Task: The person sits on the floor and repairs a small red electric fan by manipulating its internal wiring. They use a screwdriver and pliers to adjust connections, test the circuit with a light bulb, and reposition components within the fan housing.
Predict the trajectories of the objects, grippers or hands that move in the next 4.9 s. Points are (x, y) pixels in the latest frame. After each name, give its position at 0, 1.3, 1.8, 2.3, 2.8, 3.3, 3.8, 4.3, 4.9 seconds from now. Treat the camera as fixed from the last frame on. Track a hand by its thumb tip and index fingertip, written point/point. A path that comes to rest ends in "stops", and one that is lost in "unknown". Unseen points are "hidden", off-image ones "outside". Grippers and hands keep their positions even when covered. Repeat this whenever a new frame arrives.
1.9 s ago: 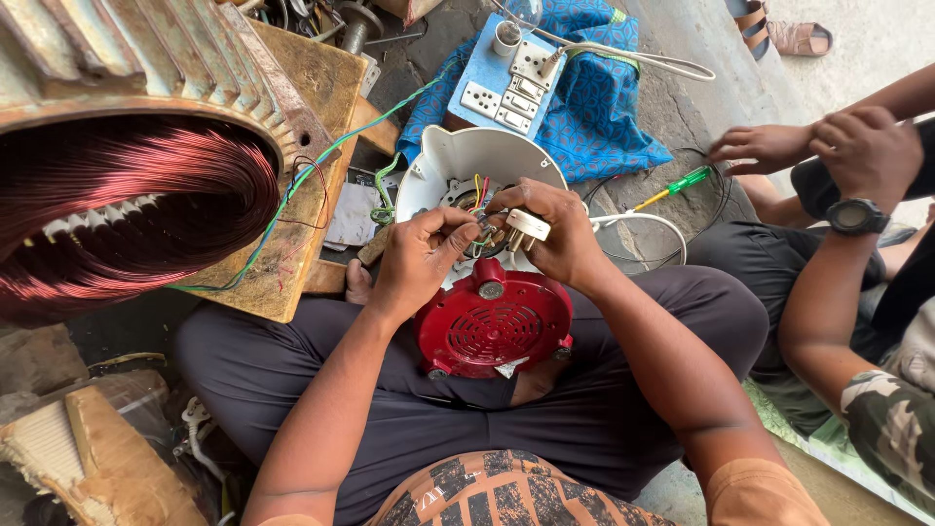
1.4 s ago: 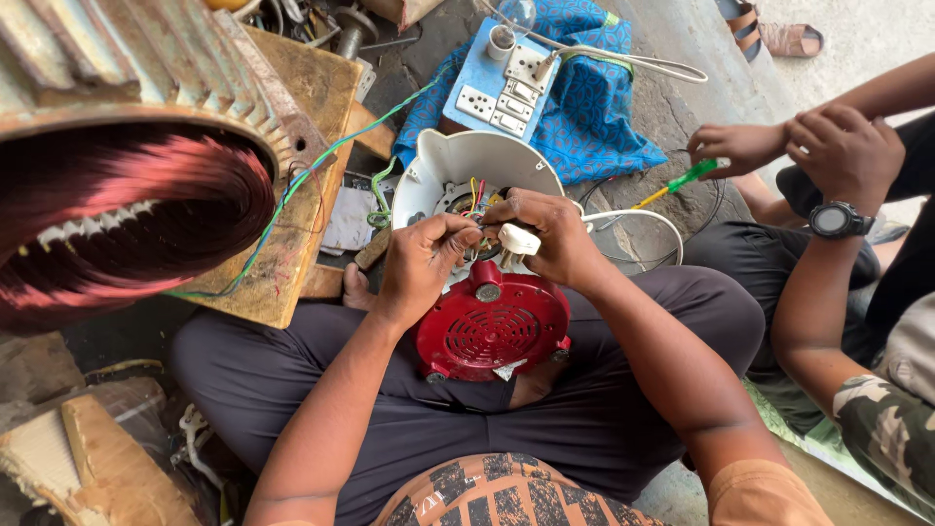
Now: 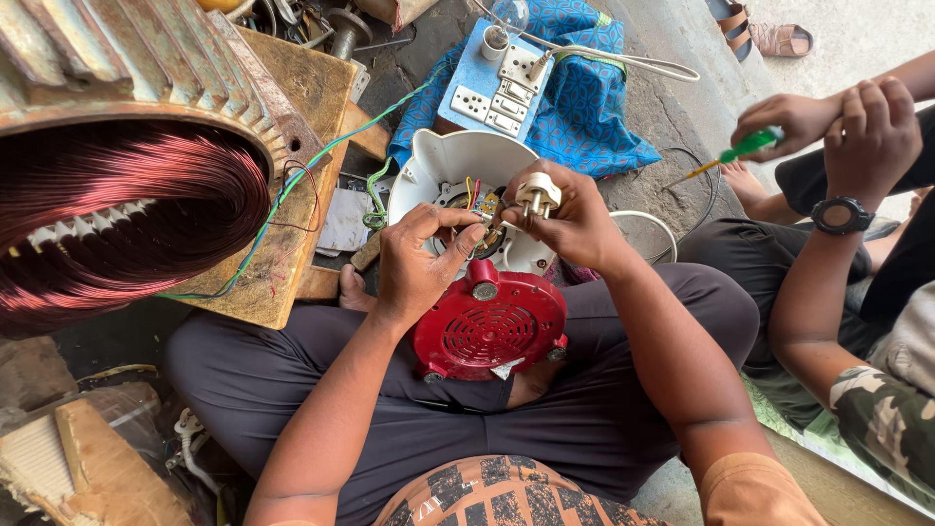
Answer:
white three-pin plug with cord: (538, 194) (521, 216) (516, 222) (509, 227) (500, 233) (488, 243) (495, 227) (526, 208) (600, 106)
bunch of colored wires: (484, 216) (477, 219) (476, 219) (473, 218) (473, 220) (469, 222) (470, 216) (469, 220) (460, 219)
left hand: (484, 230)/(475, 218) (469, 225)/(468, 209) (469, 232)/(466, 220) (465, 235)/(462, 221) (464, 235)/(460, 224) (458, 236)/(452, 228) (458, 220)/(452, 217) (469, 231)/(456, 209) (368, 232)/(376, 211)
right hand: (507, 217)/(514, 202) (503, 228)/(492, 215) (518, 233)/(489, 215) (518, 236)/(485, 212) (512, 242)/(477, 218) (496, 247)/(470, 224) (499, 234)/(476, 209) (500, 213)/(499, 183) (592, 121)/(593, 92)

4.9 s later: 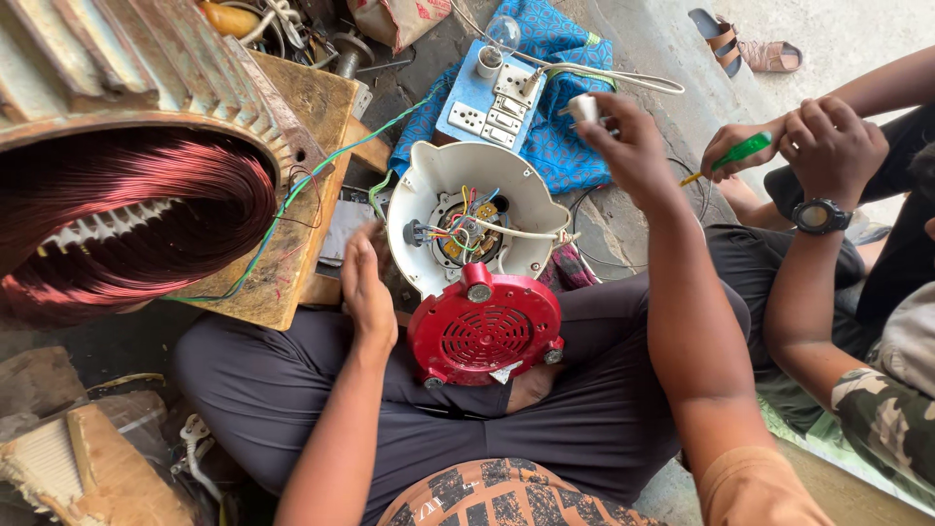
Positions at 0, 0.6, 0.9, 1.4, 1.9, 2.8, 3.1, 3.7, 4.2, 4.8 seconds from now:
white three-pin plug with cord: (583, 110) (496, 118) (464, 109) (465, 112) (465, 124) stops
white fan motor housing: (475, 216) (470, 213) (469, 209) (470, 208) (472, 216) (469, 217) (468, 216) (466, 217) (480, 202) (503, 192)
round red vented cover: (484, 329) (484, 329) (484, 329) (484, 329) (484, 329) (484, 329) (484, 329) (482, 328) (489, 318) (503, 306)
left hand: (367, 237)/(375, 217) (381, 232)/(394, 222) (380, 232)/(392, 223) (382, 230)/(389, 219) (383, 225)/(393, 228) (386, 242)/(373, 223) (390, 238)/(369, 249) (408, 240)/(406, 230) (440, 239)/(445, 228) (453, 217)/(461, 203)
right hand: (579, 125)/(579, 99) (499, 136)/(504, 105) (468, 130)/(476, 99) (469, 130)/(476, 103) (511, 101)/(514, 74) (582, 125)/(587, 101) (568, 148)/(570, 125) (527, 163)/(518, 161) (535, 167)/(529, 164) (551, 157)/(545, 155)

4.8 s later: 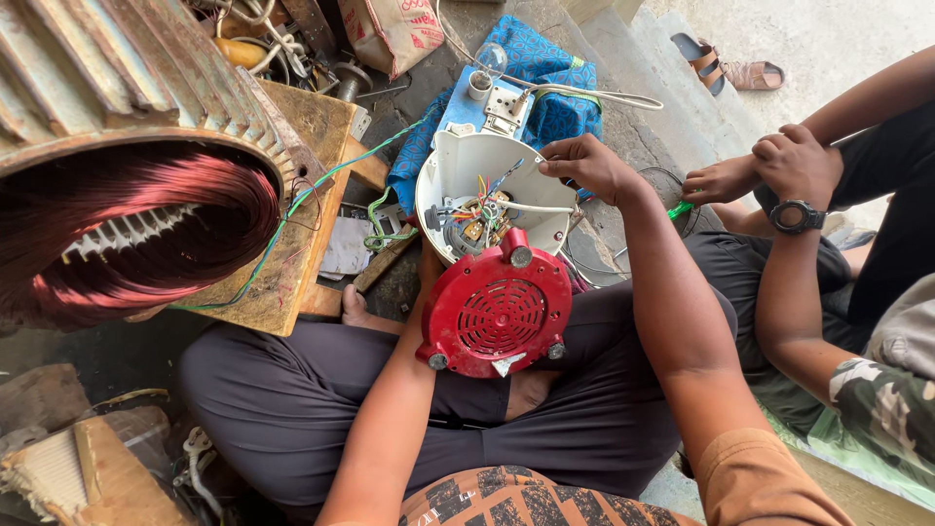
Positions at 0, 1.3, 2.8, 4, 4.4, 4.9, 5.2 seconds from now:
white fan motor housing: (495, 202) (464, 231) (467, 245) (467, 245) (467, 245) (461, 230) (459, 230)
round red vented cover: (498, 311) (475, 342) stops
left hand: (448, 227)/(456, 213) (374, 264)/(384, 244) (576, 274)/(568, 216) (535, 292)/(539, 273) (390, 270)/(389, 274) (375, 250)/(386, 239) (377, 251)/(385, 245)
right hand: (541, 168)/(535, 166) (515, 194)/(513, 185) (570, 269)/(557, 243) (587, 150)/(602, 157) (595, 179)/(597, 177) (566, 160)/(569, 172) (546, 155)/(549, 165)

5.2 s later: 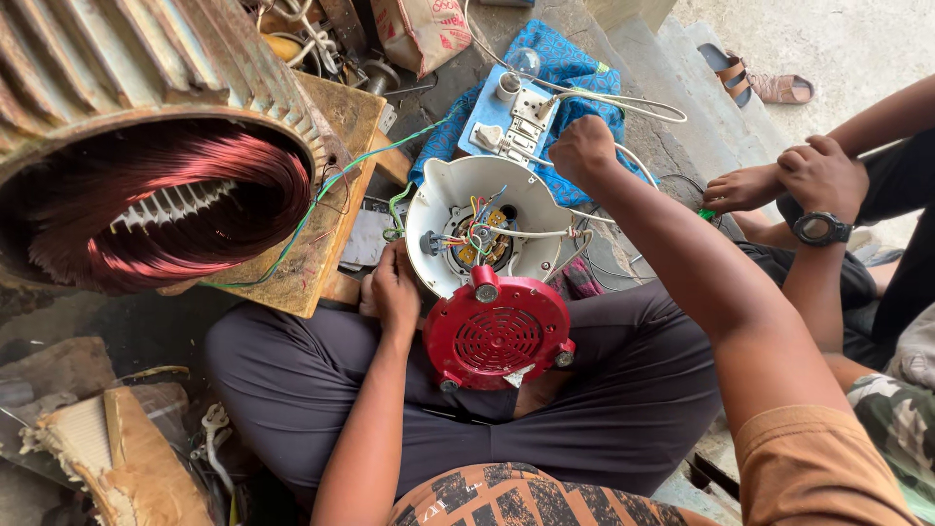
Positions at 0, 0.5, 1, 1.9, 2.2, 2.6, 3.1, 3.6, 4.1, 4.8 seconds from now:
left hand: (403, 242)/(410, 237) (400, 240)/(414, 241) (403, 236)/(420, 252) (401, 249)/(412, 251) (400, 243)/(416, 247) (402, 245)/(413, 242) (397, 251)/(403, 248) (437, 247)/(442, 236) (463, 252)/(465, 240) (453, 244)/(461, 242)
right hand: (572, 158)/(574, 168) (596, 170)/(586, 174) (591, 175)/(568, 168) (487, 154)/(464, 139) (489, 154)/(466, 142) (544, 155)/(510, 141) (542, 172)/(537, 161) (481, 244)/(485, 225) (499, 242)/(489, 218) (483, 250)/(481, 242)

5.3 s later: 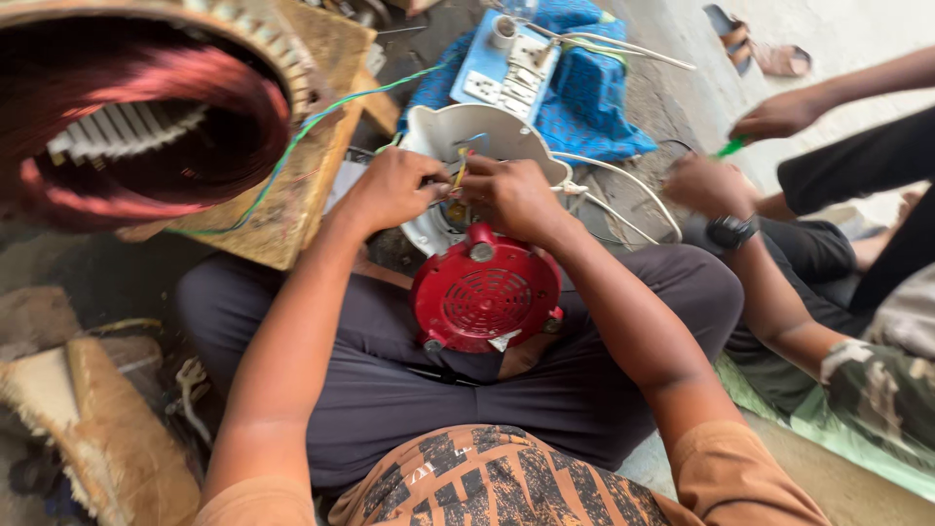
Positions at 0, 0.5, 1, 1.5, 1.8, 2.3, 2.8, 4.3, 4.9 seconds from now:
white fan motor housing: (479, 172) (479, 172) (479, 172) (479, 172) (479, 168) (455, 153) stops
bunch of colored wires: (457, 181) (459, 181) (460, 184) (461, 185) (462, 186) (459, 183) (463, 183) (466, 134) (412, 183)
left hand: (444, 191)/(447, 181) (453, 201)/(442, 186) (448, 199)/(444, 188) (441, 203)/(445, 176) (413, 172)/(417, 149) (428, 185)/(437, 182) (423, 183)/(433, 181) (468, 160)/(453, 150) (60, 448)/(39, 449)
right hand: (469, 207)/(461, 196) (466, 201)/(463, 192) (470, 197)/(465, 176) (492, 193)/(474, 166) (479, 200)/(474, 190) (470, 196)/(469, 187) (470, 197)/(473, 188) (493, 142)/(505, 144) (469, 114)/(467, 103)

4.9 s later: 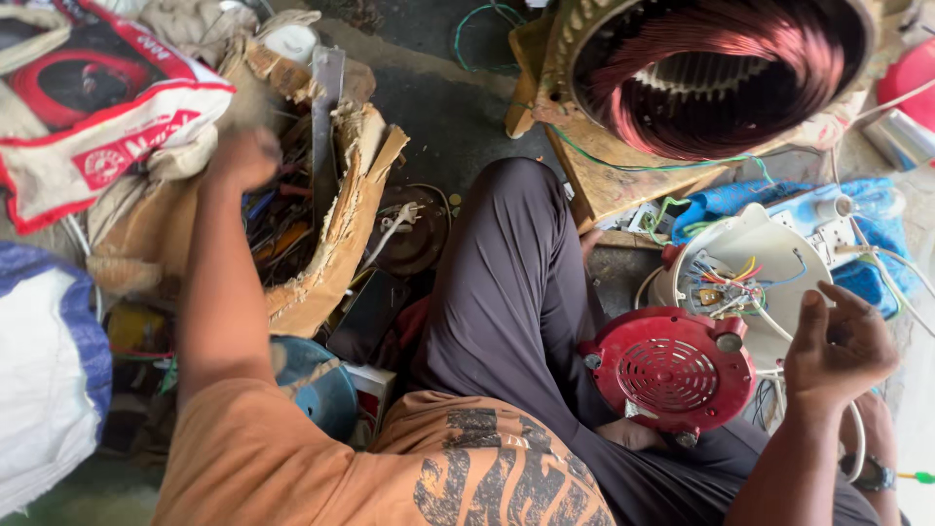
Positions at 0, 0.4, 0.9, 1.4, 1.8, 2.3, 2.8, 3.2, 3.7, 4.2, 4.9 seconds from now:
bunch of colored wires: (729, 286) (729, 286) (729, 286) (729, 286) (729, 286) (745, 318) (753, 320) (743, 323) stops
pliers with pinkish-red handles: (297, 178) (300, 174) (255, 142) (588, 324) (807, 338) (787, 342) (798, 343) (906, 403) (795, 358) (776, 342) (761, 341)
left hand: (281, 155)/(271, 140) (298, 173)/(290, 172) (245, 151)/(215, 148) (582, 352)/(581, 321) (727, 309)/(752, 288) (719, 328)/(744, 304) (711, 326)/(791, 270) (722, 334)/(724, 309) (726, 325)/(730, 313) (703, 303)/(728, 312) (693, 305)/(721, 315)
right hand: (812, 311)/(820, 304) (644, 319)/(654, 319) (469, 327)/(476, 296) (545, 324)/(575, 313) (794, 368)/(814, 342) (821, 368)/(814, 344) (806, 366)/(788, 338) (856, 385)/(904, 402) (832, 395)/(832, 364) (799, 364)/(812, 337) (793, 362)/(800, 348)

